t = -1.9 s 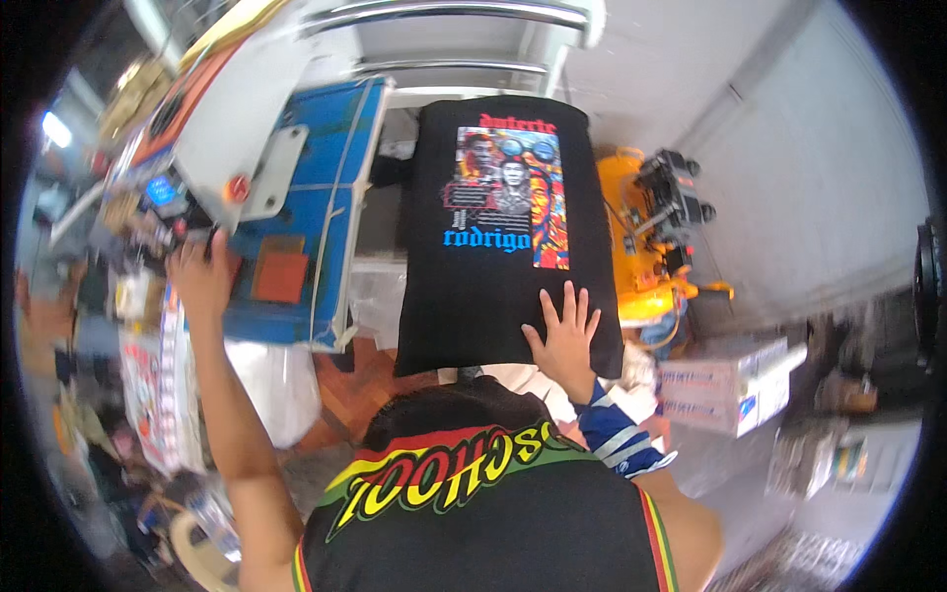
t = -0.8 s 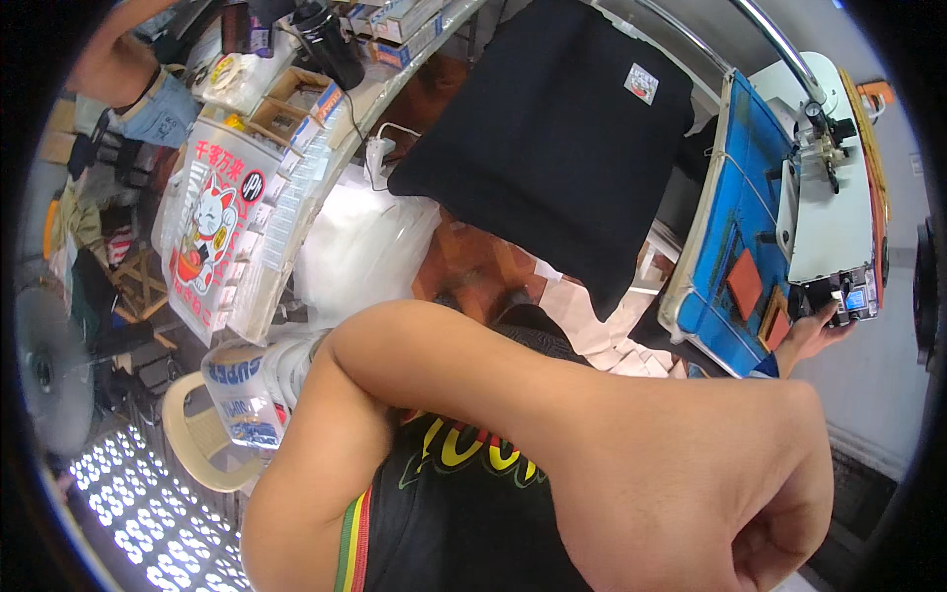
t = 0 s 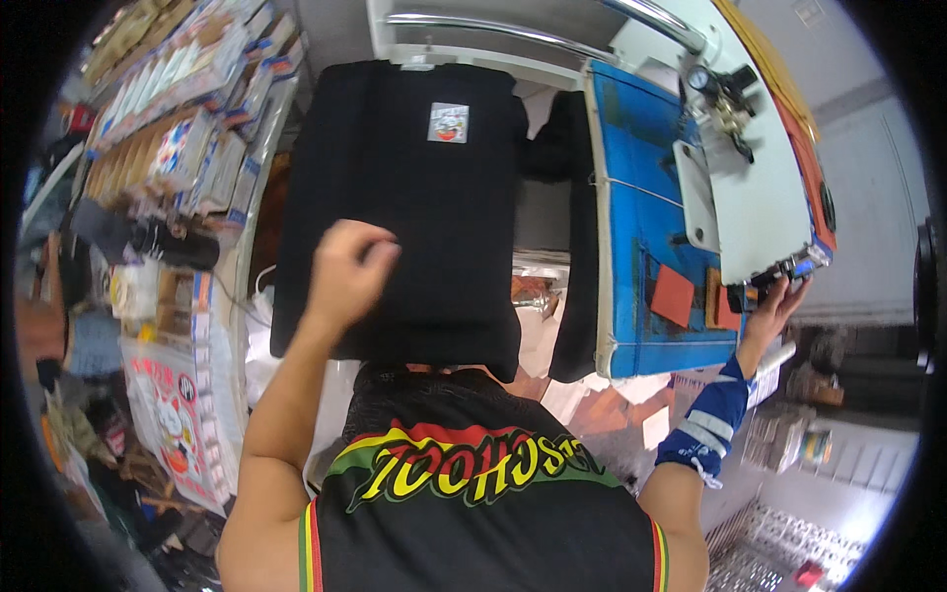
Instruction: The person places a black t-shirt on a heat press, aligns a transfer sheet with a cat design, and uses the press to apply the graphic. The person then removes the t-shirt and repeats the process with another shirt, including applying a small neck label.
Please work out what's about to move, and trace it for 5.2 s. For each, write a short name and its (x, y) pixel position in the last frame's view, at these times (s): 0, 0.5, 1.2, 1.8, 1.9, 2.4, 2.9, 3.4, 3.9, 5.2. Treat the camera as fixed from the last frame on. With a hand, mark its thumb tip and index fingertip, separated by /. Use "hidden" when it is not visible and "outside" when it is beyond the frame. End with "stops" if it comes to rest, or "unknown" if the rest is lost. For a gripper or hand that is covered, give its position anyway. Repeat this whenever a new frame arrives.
black t-shirt with small chest print: (414, 222) (410, 219) (587, 381) (461, 440) (435, 422) (376, 367) (319, 193) (239, 216) (397, 198) (395, 209)
left hand: (386, 249)/(381, 243) (299, 110)/(331, 120) (552, 224)/(575, 99) (320, 394)/(317, 382) (293, 390)/(296, 379) (244, 358)/(249, 352) (180, 99)/(176, 106) (76, 222)/(80, 207) (256, 72)/(255, 81) (343, 140)/(339, 110)
right hand: (782, 284)/(807, 279) (757, 275)/(775, 257) unknown

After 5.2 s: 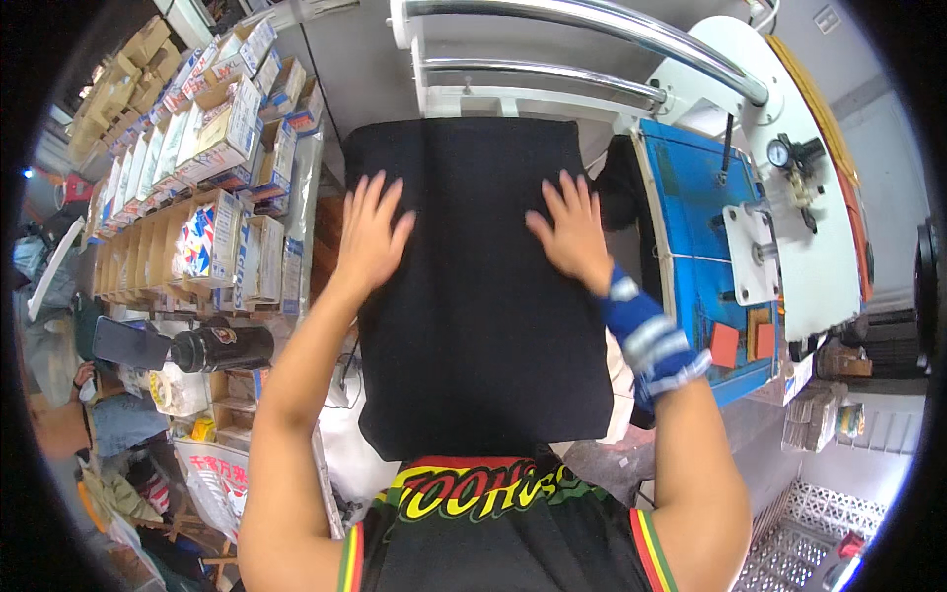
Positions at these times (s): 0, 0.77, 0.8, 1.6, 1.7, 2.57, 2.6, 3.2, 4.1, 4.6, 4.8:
black t-shirt with small chest print: (476, 289) (477, 216) (479, 172) (482, 287) (479, 285) (480, 275) (481, 274) (482, 280) (479, 285) (469, 285) (477, 278)
left hand: (408, 219)/(397, 182) (235, 262)/(251, 256) (205, 207)/(225, 202) (350, 429)/(355, 423) (343, 440)/(348, 436) (345, 202)/(379, 208) (346, 189)/(377, 196) (360, 164)/(363, 175) (461, 160)/(464, 144) (341, 176)/(357, 184) (355, 185)/(361, 191)
right hand: (532, 220)/(548, 183) (719, 244)/(704, 242) (745, 186)/(725, 181) (631, 389)/(628, 394) (629, 402)/(626, 405) (601, 229)/(603, 234) (599, 218)/(606, 220) (592, 161)/(581, 166) (475, 164)/(479, 147) (579, 166)/(569, 174) (586, 168)/(576, 173)

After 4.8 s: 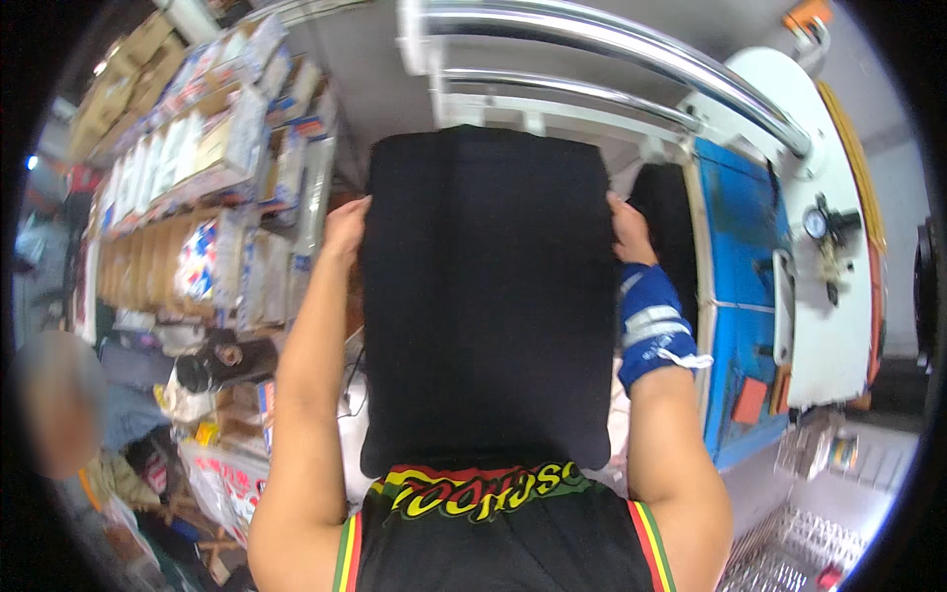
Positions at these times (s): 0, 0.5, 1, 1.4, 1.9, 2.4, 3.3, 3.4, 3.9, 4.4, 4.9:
black t-shirt with small chest print: (488, 293) (492, 297) (489, 301) (485, 302) (490, 301) (512, 288) stops
lucky cat transfer sheet: (222, 491) (222, 491) (222, 491) (222, 491) (222, 491) (222, 491) (271, 549) (286, 537) (446, 357) (474, 286) (489, 306)
black-handled scissors: hidden hidden hidden hidden hidden hidden hidden hidden (889, 290) (570, 442) (562, 421)
left hand: (367, 197)/(374, 202) (353, 251)/(351, 241) (359, 412)/(366, 401) (352, 414)/(363, 408) (360, 416)/(367, 408) (393, 443)/(367, 430) (257, 541)/(256, 531) (273, 503)/(277, 493) (501, 385)/(482, 344) (543, 333)/(544, 288) (547, 388)/(558, 363)
right hand: (610, 193)/(599, 197) (627, 238)/(627, 239) (618, 404)/(607, 403) (622, 412)/(614, 407) (626, 407)/(617, 405) (628, 378)/(646, 355) unknown

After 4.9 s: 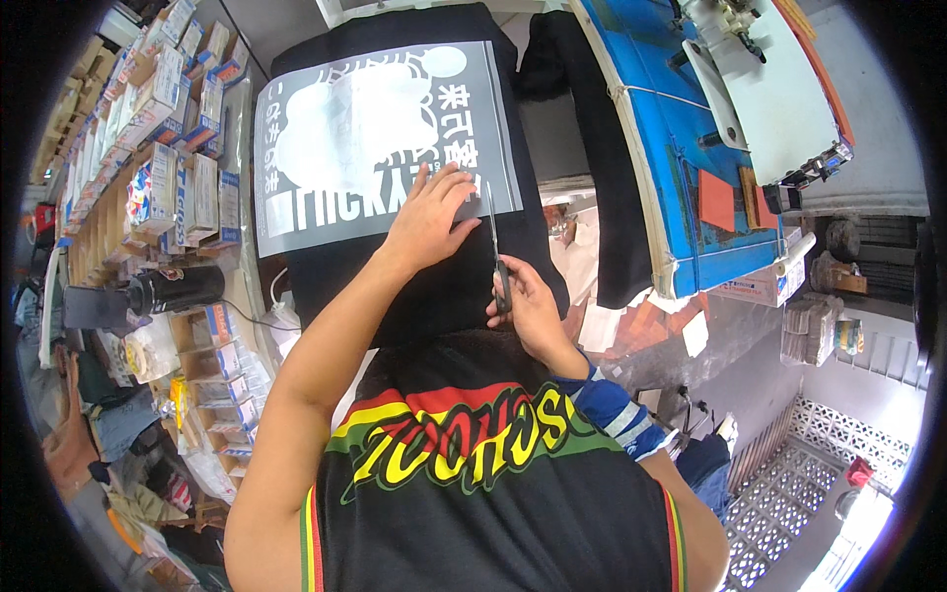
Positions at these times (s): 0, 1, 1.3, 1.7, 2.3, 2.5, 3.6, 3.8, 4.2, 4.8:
lucky cat transfer sheet: (382, 141) (380, 157) (380, 175) (371, 194) (377, 217) (380, 221) (362, 145) stops
black-handled scissors: (499, 259) (496, 246) (497, 229) (500, 204) (502, 189) (503, 183) (484, 268) (485, 268) (486, 275) (477, 244)
left hand: (471, 222)/(472, 188) (474, 234)/(481, 223) (472, 250)/(480, 238) (468, 276)/(474, 269) (471, 308)/(477, 301) (456, 300)/(441, 261) (444, 224)/(453, 213) (446, 225)/(454, 213) (447, 224)/(456, 211) (445, 234)/(457, 219)
right hand: (494, 279)/(494, 260) (488, 249)/(489, 239) (491, 225)/(490, 217) (497, 201)/(492, 195) (496, 186)/(493, 186) (497, 187)/(496, 188) (478, 279)/(477, 267) (477, 278)/(476, 265) (477, 285)/(477, 272) (467, 246)/(464, 244)

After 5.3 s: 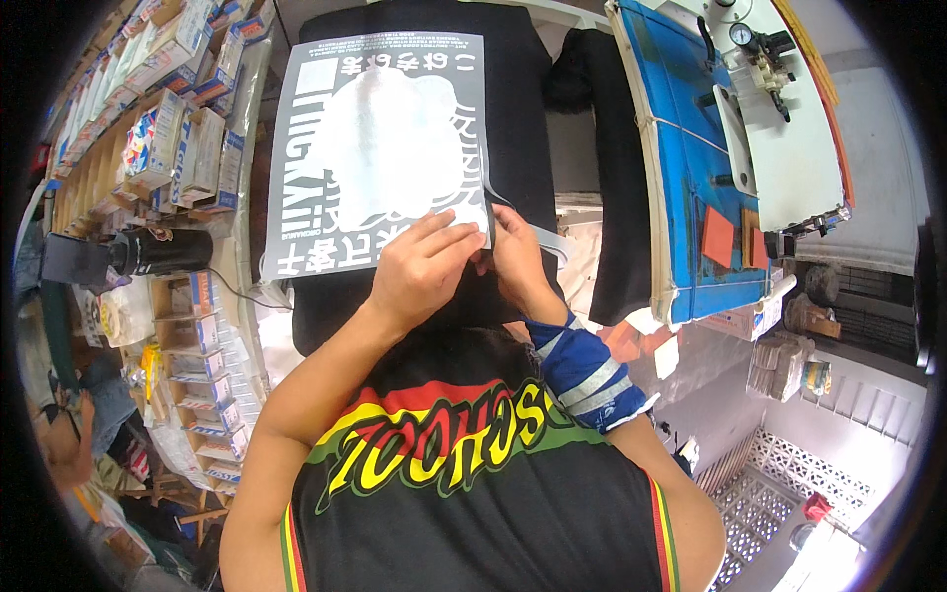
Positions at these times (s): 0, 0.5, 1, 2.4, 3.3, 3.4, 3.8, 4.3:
lucky cat transfer sheet: (380, 148) (381, 167) (380, 180) (376, 151) (400, 124) (400, 124) (396, 127) (399, 137)
black-handled scissors: (490, 215) (492, 188) (497, 156) (562, 167) (489, 271) (489, 271) (490, 276) (493, 252)
left hand: (462, 249)/(476, 237) (462, 276)/(477, 264) (466, 299)/(480, 284) (339, 182)/(332, 150) (470, 233)/(474, 206) (470, 231)/(473, 207) (470, 226)/(476, 212) (470, 237)/(482, 228)
right hand: (481, 215)/(473, 211) (486, 182)/(475, 178) (484, 155)/(474, 158) (561, 176)/(547, 165) (484, 284)/(481, 272) (484, 284)/(481, 272) (483, 288)/(480, 276) (485, 253)/(479, 254)

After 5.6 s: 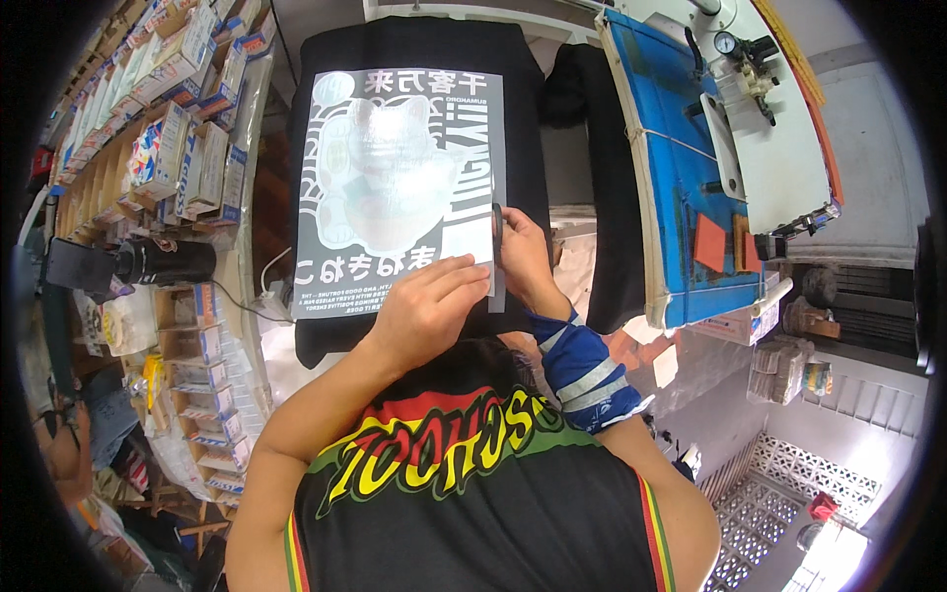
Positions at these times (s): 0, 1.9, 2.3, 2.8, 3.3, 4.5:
lucky cat transfer sheet: (397, 188) (361, 180) (422, 162) (418, 155) stops
left hand: (469, 297)/(481, 287) (334, 277)/(307, 247) (426, 250)/(395, 207) (353, 247)/(343, 213) stops
right hand: (492, 210)/(482, 209) (831, 179)/(836, 182) (637, 144)/(642, 128) (487, 239)/(501, 199) stops

